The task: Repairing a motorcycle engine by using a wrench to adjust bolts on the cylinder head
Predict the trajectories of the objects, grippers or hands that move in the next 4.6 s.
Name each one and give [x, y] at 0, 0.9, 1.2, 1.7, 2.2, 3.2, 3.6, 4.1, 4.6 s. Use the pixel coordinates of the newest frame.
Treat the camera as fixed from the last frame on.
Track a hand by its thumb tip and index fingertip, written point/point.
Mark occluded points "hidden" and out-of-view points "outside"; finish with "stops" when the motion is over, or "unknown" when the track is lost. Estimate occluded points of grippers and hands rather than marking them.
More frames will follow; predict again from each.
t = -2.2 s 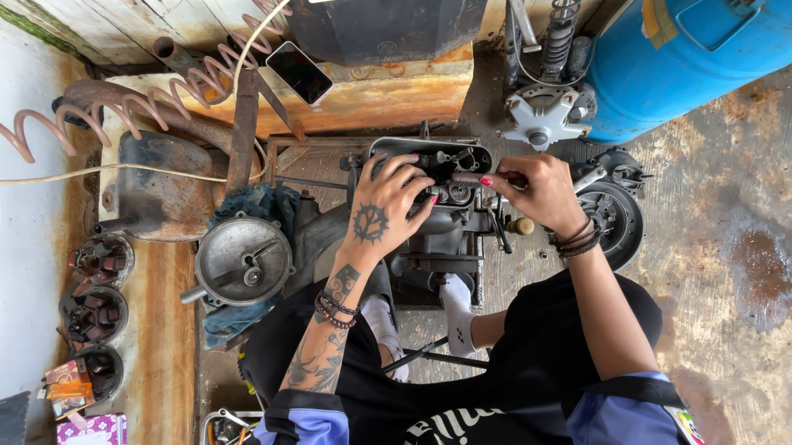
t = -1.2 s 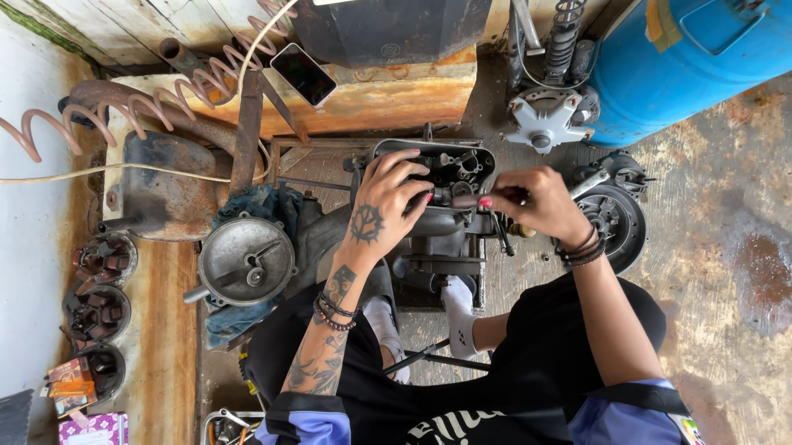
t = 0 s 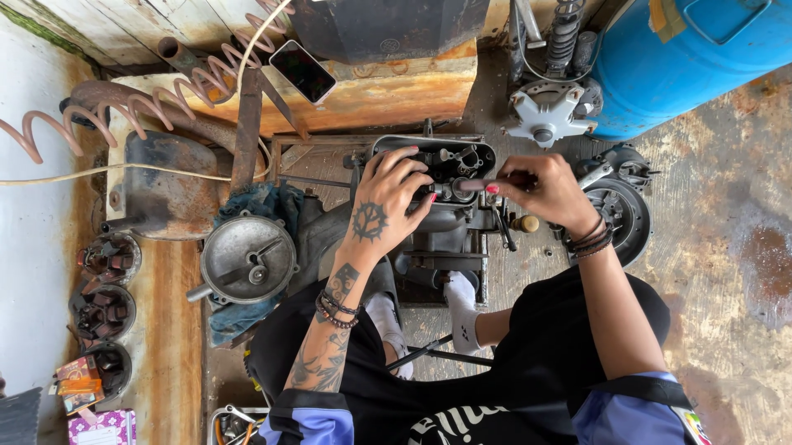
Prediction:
flat pinkish-brown tool with a thin red end: [480, 185] [484, 187] [488, 175] [489, 189] [493, 198] [484, 197] [490, 197] [481, 193] [483, 191]
left hand: [430, 193]/[426, 186] [431, 194]/[428, 184] [431, 193]/[429, 184] [455, 200]/[451, 181] stops
right hand: [490, 187]/[501, 182] [507, 190]/[499, 186] [512, 184]/[505, 179] [505, 195]/[498, 188] [509, 206]/[504, 208] [504, 211]/[499, 210] [509, 205]/[503, 203] [502, 197]/[497, 194] [507, 193]/[503, 194]

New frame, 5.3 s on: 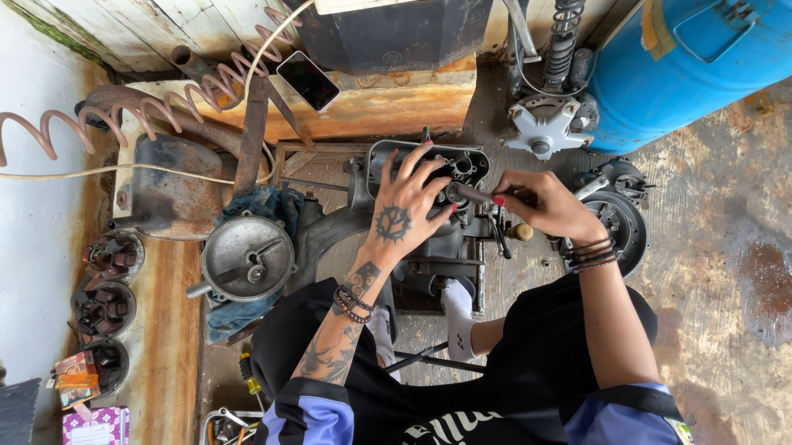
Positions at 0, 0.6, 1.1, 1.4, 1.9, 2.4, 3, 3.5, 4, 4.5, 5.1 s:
flat pinkish-brown tool with a thin red end: [479, 195] [495, 168] [483, 170] [479, 171] [486, 172] [482, 174] [465, 217] [464, 218] [456, 221] [466, 222] [463, 220]
right hand: [498, 203]/[495, 205] [514, 181]/[508, 177] [496, 188]/[492, 179] [471, 191]/[477, 186] [465, 197]/[459, 180] [457, 196]/[454, 180] [454, 210]/[451, 205] [448, 208]/[451, 208] [454, 206]/[454, 204] [455, 208]/[462, 204] [452, 209]/[459, 192]

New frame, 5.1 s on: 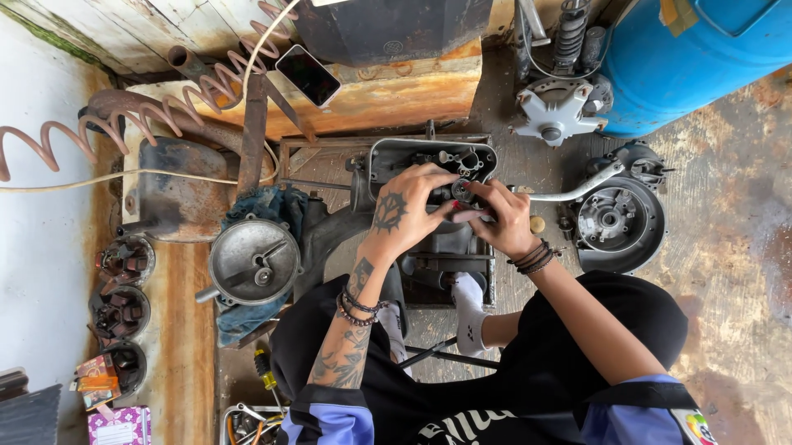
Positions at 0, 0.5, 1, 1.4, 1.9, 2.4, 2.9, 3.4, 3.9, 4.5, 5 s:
flat pinkish-brown tool with a thin red end: [470, 216] [468, 216] [474, 212] [470, 232] [465, 232] [463, 233] [469, 224] [469, 236] [471, 230] stops
left hand: [451, 202]/[456, 176] [453, 202]/[455, 176] [455, 201]/[456, 177] [453, 202]/[459, 177] [448, 196]/[461, 184] [455, 197]/[460, 191] stops
right hand: [459, 204]/[466, 187] [456, 208]/[460, 187] [459, 207]/[471, 189] [465, 210]/[468, 200] [466, 220]/[468, 199] [468, 217]/[468, 200] [465, 216]/[470, 188] stops

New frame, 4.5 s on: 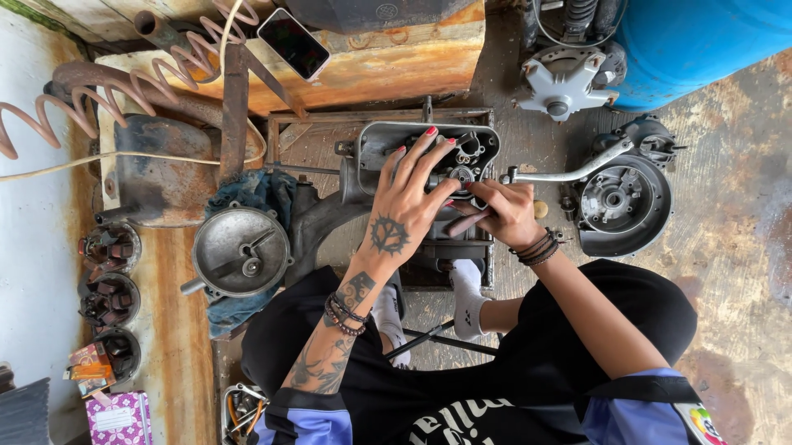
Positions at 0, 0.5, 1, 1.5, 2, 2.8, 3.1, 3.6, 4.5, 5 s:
flat pinkish-brown tool with a thin red end: [469, 222] [469, 218] [467, 212] [467, 221] [468, 221] [474, 222] [474, 222] [501, 198] [546, 146] [535, 177]
right hand: [458, 203]/[468, 186] [459, 206]/[468, 181] [457, 205]/[470, 171] [458, 207]/[466, 180] [460, 206]/[467, 178] [464, 210]/[463, 178] [465, 207]/[462, 180] [492, 184]/[499, 147] [539, 154]/[556, 135] [532, 181]/[545, 169]

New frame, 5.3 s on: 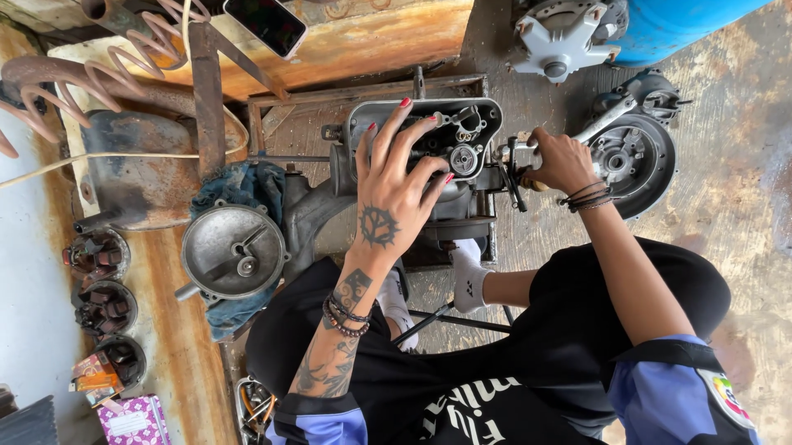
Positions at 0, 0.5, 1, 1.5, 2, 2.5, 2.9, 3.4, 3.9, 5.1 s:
small metal wrench: hidden hidden hidden [499, 158] [539, 180] [460, 190] [464, 187] [486, 159] [465, 188] [449, 195]
left hand: [453, 168]/[442, 170] [454, 169]/[444, 169] [453, 170]/[442, 172] [445, 172]/[437, 164] [417, 144]/[434, 138] [417, 160]/[431, 160] [414, 163]/[432, 163] [411, 165]/[431, 167] [411, 163]/[424, 160] [411, 167]/[423, 161]
right hand: [527, 171]/[536, 145] [514, 166]/[523, 161] [503, 173]/[506, 171] [490, 166]/[502, 160] [546, 185]/[551, 163] [466, 201]/[466, 194] [466, 193]/[466, 186] [474, 167]/[473, 158] [473, 200]/[473, 187] [448, 207]/[462, 199]

